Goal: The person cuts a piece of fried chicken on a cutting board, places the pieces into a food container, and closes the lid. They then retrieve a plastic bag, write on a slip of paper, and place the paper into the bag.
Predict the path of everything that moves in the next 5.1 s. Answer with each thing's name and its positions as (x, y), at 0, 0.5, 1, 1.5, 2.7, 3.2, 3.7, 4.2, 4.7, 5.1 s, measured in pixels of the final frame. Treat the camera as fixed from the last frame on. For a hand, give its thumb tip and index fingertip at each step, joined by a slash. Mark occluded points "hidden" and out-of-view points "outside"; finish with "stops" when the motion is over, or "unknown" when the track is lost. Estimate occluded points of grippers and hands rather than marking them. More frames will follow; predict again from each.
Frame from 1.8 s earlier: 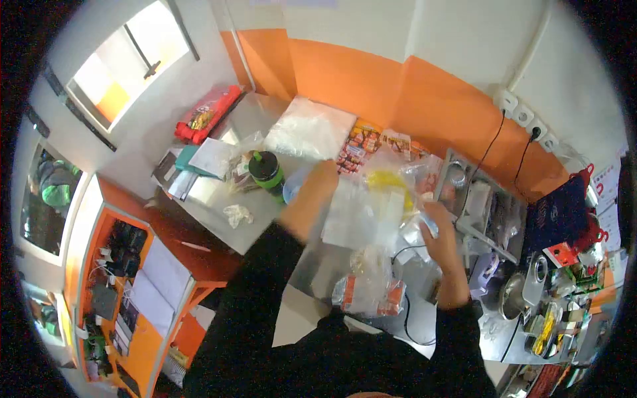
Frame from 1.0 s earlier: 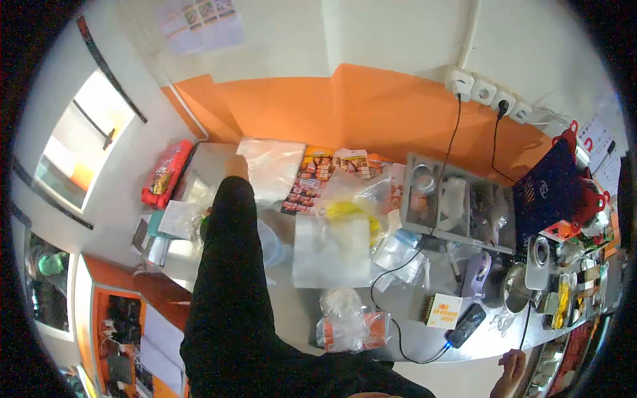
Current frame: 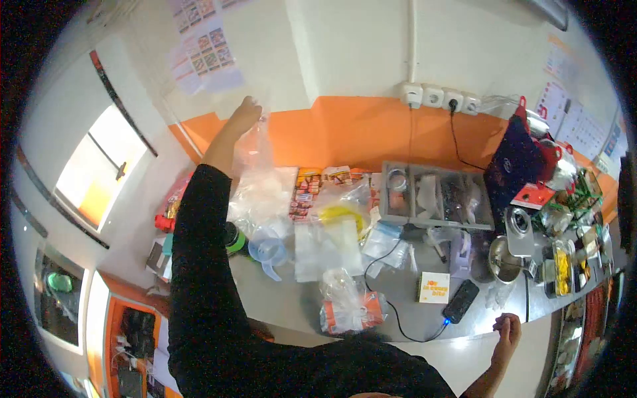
clear plastic bag: (255, 159) (412, 281) (504, 364) (548, 376) (556, 332) (551, 338) (552, 340) (543, 343) (546, 337) (565, 332)
left hand: (262, 111)/(259, 103) (351, 241)/(361, 227) (482, 319)/(486, 302) (534, 348)/(540, 337) (536, 340)/(534, 341) (531, 349)/(528, 350) (543, 347)/(540, 350) (527, 361)/(523, 361) (523, 357)/(519, 358) (552, 339)/(553, 340)
right hand: (507, 317)/(503, 314) (469, 313)/(459, 278) (528, 366)/(522, 365) (552, 386)/(550, 387) (559, 330)/(558, 335) (554, 331)/(553, 334) (546, 337)/(546, 338) (548, 343)/(544, 341) (554, 332)/(553, 331) (562, 325)/(560, 330)

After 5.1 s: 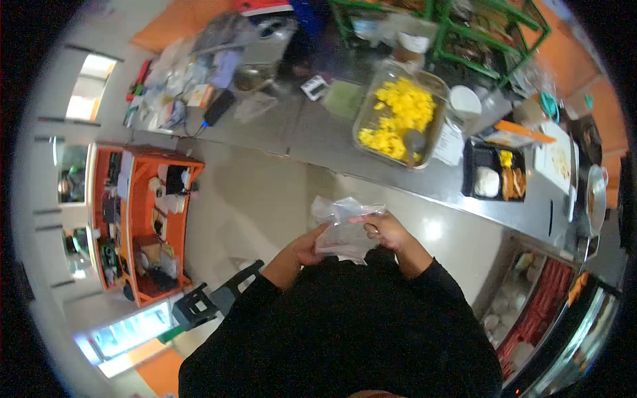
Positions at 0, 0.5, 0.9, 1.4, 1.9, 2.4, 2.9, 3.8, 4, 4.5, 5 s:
clear plastic bag: (344, 227) (237, 200) (192, 210) (164, 157) (159, 119) (181, 94) (195, 90) (191, 76) (201, 76) stops
left hand: (327, 221)/(344, 230) (213, 211)/(232, 207) (173, 220)/(184, 213) (144, 185)/(138, 180) (143, 146)/(137, 139) (139, 104)/(138, 94) (171, 91)/(175, 90) (175, 76)/(180, 79) (181, 71)/(185, 76) (184, 72)/(189, 71) (183, 77)/(188, 74)
right hand: (363, 215)/(356, 222) (235, 203)/(238, 204) (193, 206)/(199, 204) (184, 127)/(182, 120) (167, 89)/(168, 86) (172, 72)/(172, 67) (190, 43)/(200, 38) (178, 75)/(172, 73) (202, 77)/(198, 71) (199, 72)/(200, 68) (177, 90)/(187, 81)

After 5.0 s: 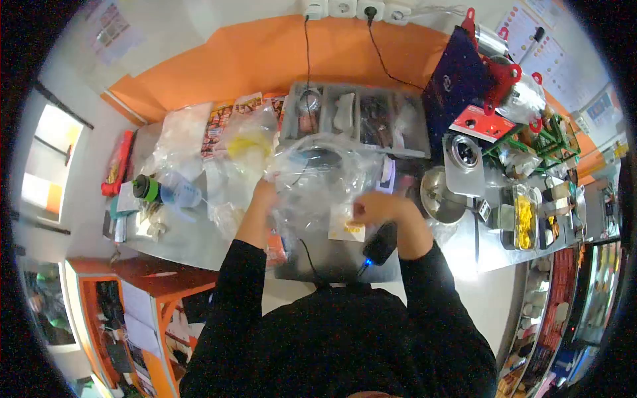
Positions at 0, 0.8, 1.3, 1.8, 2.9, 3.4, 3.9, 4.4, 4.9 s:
small white and orange box: (346, 223) (407, 251) (421, 252) (422, 250) (421, 256) stops
white paper receipt: hidden hidden hidden (534, 222) (489, 252) (412, 248) (405, 239) (409, 245) (409, 245)
black pen: hidden hidden (569, 236) (569, 236) (560, 232) (536, 240) (462, 257) (452, 246) (444, 250)
left hand: (273, 181)/(277, 175) (281, 172)/(259, 151) (423, 265)/(431, 245) (438, 262)/(444, 243) (520, 252)/(517, 239) (448, 268)/(450, 250) (421, 257)/(427, 236) (429, 262)/(425, 242) (427, 265)/(424, 242)
right hand: (349, 223)/(351, 204) (405, 276)/(421, 240) (529, 245)/(533, 242) (534, 229)/(536, 232) (560, 238)/(560, 238) (584, 245)/(584, 245) (451, 259)/(453, 256) (441, 250)/(441, 246) (431, 254)/(430, 251)

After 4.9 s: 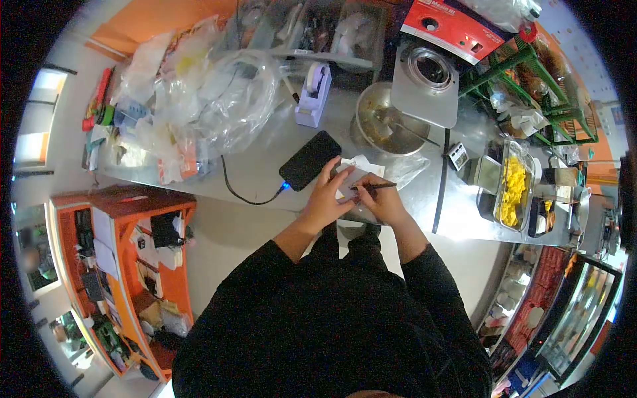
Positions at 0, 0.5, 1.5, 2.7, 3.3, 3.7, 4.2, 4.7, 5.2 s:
black pen: (375, 186) (382, 180) (382, 183) (385, 185) (382, 188) (381, 171) (422, 192) stops
right hand: (360, 188)/(360, 184) (368, 181)/(369, 180) (368, 186)/(369, 184) (369, 191)/(371, 189) (367, 196)/(367, 194) (366, 180)/(369, 176) (414, 207)/(424, 205) (361, 202)/(357, 179) (359, 197)/(357, 175)

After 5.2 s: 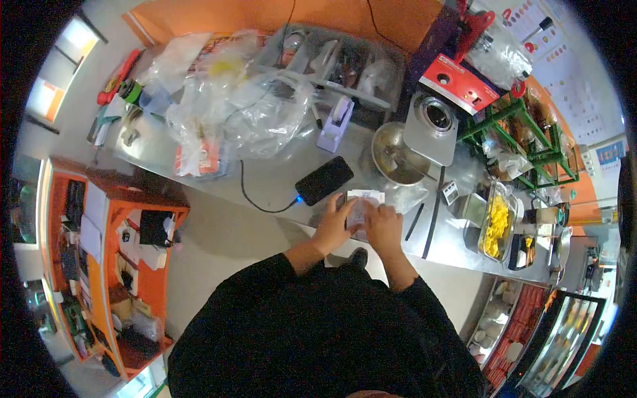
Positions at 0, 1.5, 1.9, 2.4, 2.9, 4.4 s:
white paper receipt: (364, 208) (365, 209) (366, 209) (366, 209) (372, 210) (395, 211)
left hand: (357, 226)/(356, 198) (359, 227)/(355, 199) (359, 226)/(356, 198) (359, 226)/(356, 197) (360, 228)/(359, 199) (532, 253)/(538, 237)
right hand: (367, 215)/(367, 196) (379, 203)/(383, 202) (378, 207)/(384, 206) (376, 204)/(384, 209) (377, 214)/(377, 211) (534, 292)/(533, 288)

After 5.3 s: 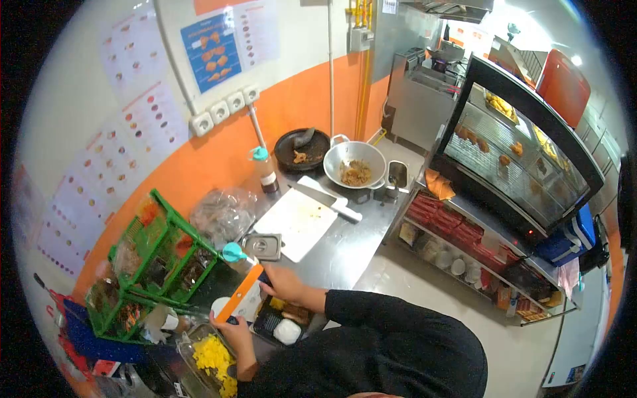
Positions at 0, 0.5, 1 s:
left hand: (236, 317)/(210, 310) (236, 324)/(207, 317) (230, 330)/(230, 322)
right hand: (262, 285)/(262, 265) (274, 286)/(266, 261) (277, 270)/(263, 274)

